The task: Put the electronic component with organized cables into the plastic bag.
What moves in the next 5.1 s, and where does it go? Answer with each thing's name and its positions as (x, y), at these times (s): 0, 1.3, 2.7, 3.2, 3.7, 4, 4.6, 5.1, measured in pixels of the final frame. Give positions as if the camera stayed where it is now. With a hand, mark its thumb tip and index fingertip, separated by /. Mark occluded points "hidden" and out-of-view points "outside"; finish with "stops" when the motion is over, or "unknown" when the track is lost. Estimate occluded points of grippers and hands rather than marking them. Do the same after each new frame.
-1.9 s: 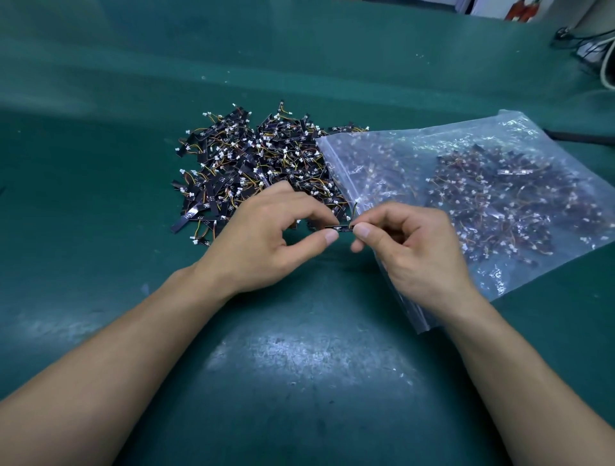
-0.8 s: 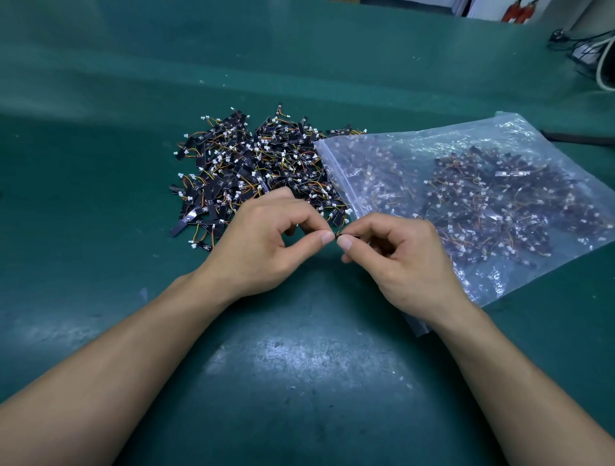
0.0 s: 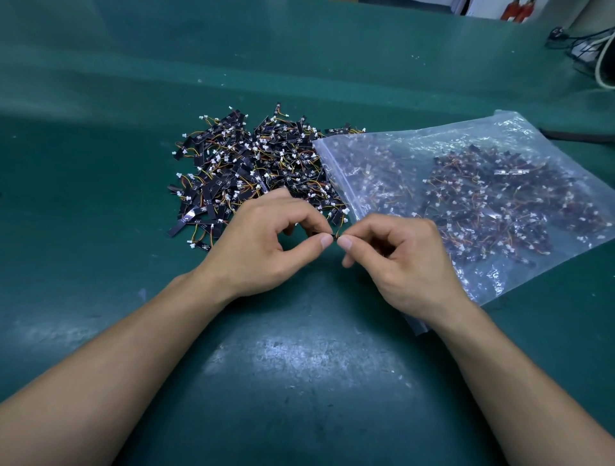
right hand: (340, 240)/(343, 253) (344, 234)/(341, 233) (347, 234)/(343, 247) (344, 236)/(342, 247) (344, 236)/(341, 245) (343, 236)/(340, 247) (344, 235)/(341, 246) (344, 238)/(344, 250)

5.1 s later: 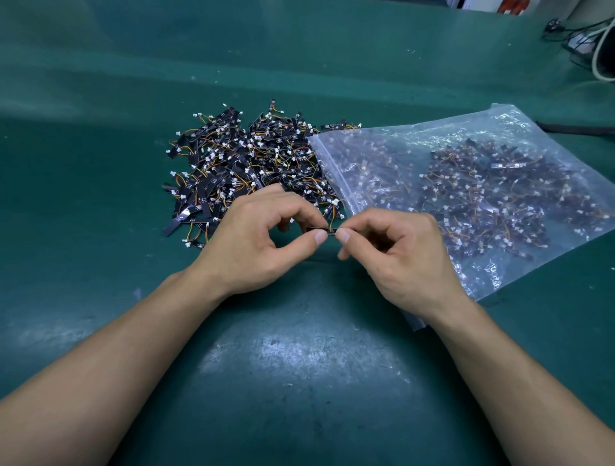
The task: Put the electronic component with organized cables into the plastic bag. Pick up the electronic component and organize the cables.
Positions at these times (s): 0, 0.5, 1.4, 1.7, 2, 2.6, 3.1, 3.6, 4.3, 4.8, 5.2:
small black electronic component with orange wires and white connector: (331, 231) (332, 235) (329, 230) (330, 230) (331, 230) (336, 243) (362, 215) hidden hidden hidden hidden
small black electronic component with orange wires and white connector: hidden hidden hidden hidden hidden hidden hidden hidden hidden (270, 192) (312, 221)
clear plastic zip bag of components: (461, 196) (461, 196) (461, 196) (461, 196) (461, 196) (466, 196) (476, 191) (480, 189) (460, 195) stops
left hand: (320, 230)/(319, 231) (322, 233)/(321, 229) (321, 227)/(319, 226) (319, 226)/(316, 230) (319, 225)/(316, 229) (325, 234)/(319, 239) (352, 205)/(342, 216) (396, 201)/(383, 223) (290, 213)/(272, 217) (266, 187)/(267, 196) (307, 219)/(301, 223)
right hand: (341, 234)/(341, 246) (341, 231)/(341, 247) (337, 232)/(339, 240) (339, 231)/(340, 236) (340, 230)/(341, 238) (378, 236)/(368, 213) (408, 209)/(394, 192) (423, 194)/(415, 171) (366, 225)/(364, 212) (360, 221)/(360, 212) (354, 216)/(349, 207)

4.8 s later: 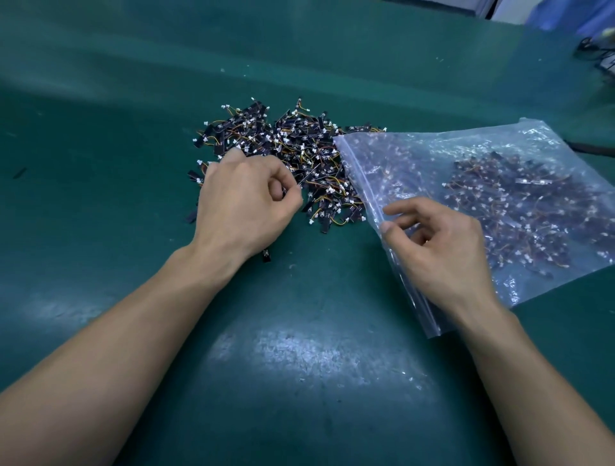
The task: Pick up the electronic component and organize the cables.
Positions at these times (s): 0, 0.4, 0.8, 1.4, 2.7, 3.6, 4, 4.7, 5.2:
small black electronic component with orange wires and white connector: (296, 188) (336, 221) (356, 232) (358, 232) (358, 230) stops
left hand: (292, 183)/(293, 192) (331, 218)/(324, 221) (345, 235)/(340, 231) (349, 234)/(348, 230) (349, 230)/(344, 232) (345, 224)/(341, 229) (345, 226)/(344, 229) (341, 223)/(338, 227) (347, 226)/(348, 224)
right hand: (383, 225)/(383, 216) (378, 219)/(374, 209) (367, 229)/(372, 239) (366, 230)/(365, 237) (366, 228)/(365, 238) (370, 226)/(369, 227) (369, 230)/(366, 238) (369, 228)/(367, 231) (370, 228)/(369, 239)

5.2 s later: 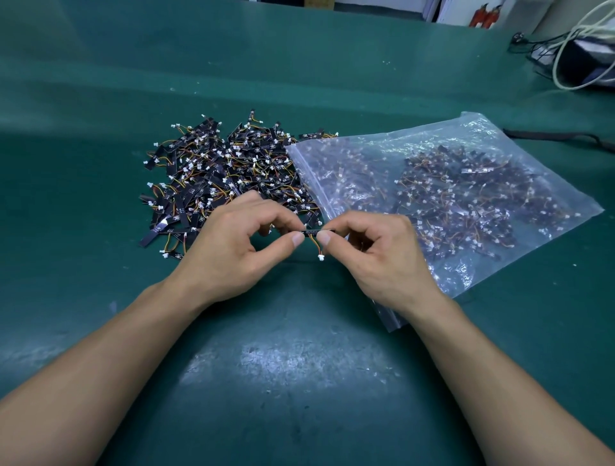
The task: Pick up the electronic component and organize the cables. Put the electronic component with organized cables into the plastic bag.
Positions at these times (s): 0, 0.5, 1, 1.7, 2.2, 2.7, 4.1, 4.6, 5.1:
small black electronic component with orange wires and white connector: (311, 233) (310, 233) (309, 234) (310, 233) (311, 235) (308, 235) (372, 222) hidden hidden
left hand: (298, 233)/(300, 231) (299, 234)/(300, 234) (297, 234)/(297, 235) (300, 234)/(301, 232) (300, 234)/(299, 236) (296, 234)/(294, 239) (372, 206)/(365, 214) (292, 210)/(280, 216) (254, 215)/(251, 221)
right hand: (321, 233)/(322, 243) (321, 234)/(321, 244) (320, 235)/(320, 246) (322, 235)/(322, 243) (321, 235)/(322, 243) (318, 236)/(319, 243) (389, 200)/(381, 182) (352, 231)/(348, 226) (338, 227)/(340, 228)

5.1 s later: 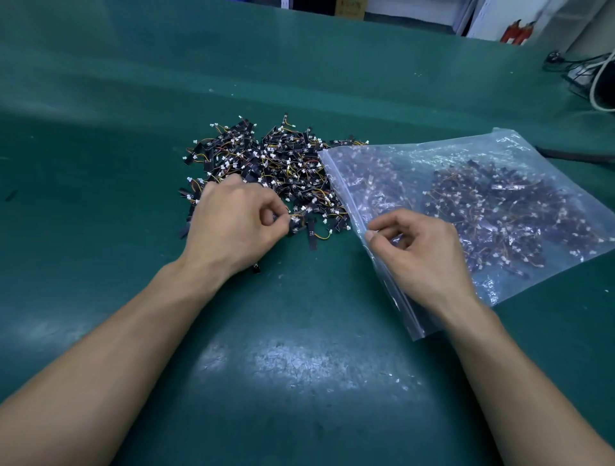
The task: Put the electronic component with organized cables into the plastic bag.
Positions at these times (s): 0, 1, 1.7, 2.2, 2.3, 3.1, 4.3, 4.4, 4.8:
small black electronic component with orange wires and white connector: (292, 218) (345, 249) (343, 226) (335, 235) (333, 237) (337, 240) stops
left hand: (286, 215)/(284, 221) (327, 235)/(322, 235) (332, 236)/(334, 231) (329, 240)/(326, 231) (330, 244)/(328, 229) (326, 241)/(321, 237) (325, 238)/(320, 246) (323, 236)/(318, 243) (329, 238)/(324, 243)
right hand: (367, 232)/(370, 234) (351, 244)/(358, 266) (359, 226)/(351, 236) (349, 238)/(348, 236) (349, 238)/(348, 236) (345, 243)/(347, 238) (347, 243)/(344, 244) (347, 243)/(344, 237) (348, 243)/(348, 251)

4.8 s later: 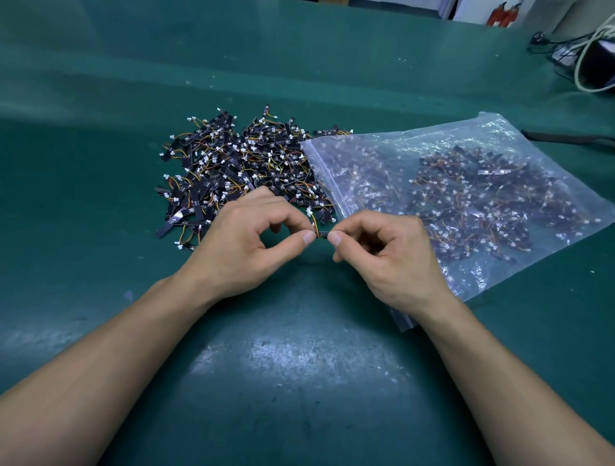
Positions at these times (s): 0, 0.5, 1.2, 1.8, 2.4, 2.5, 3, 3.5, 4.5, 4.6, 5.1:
right hand: (332, 236)/(331, 245) (329, 238)/(328, 248) (329, 234)/(328, 241) (331, 236)/(331, 245) (333, 236)/(335, 248) (334, 235)/(335, 246) (327, 238)/(328, 230) (327, 235)/(328, 236) (328, 232)/(333, 239) (328, 232)/(333, 237) (344, 242)/(355, 205)

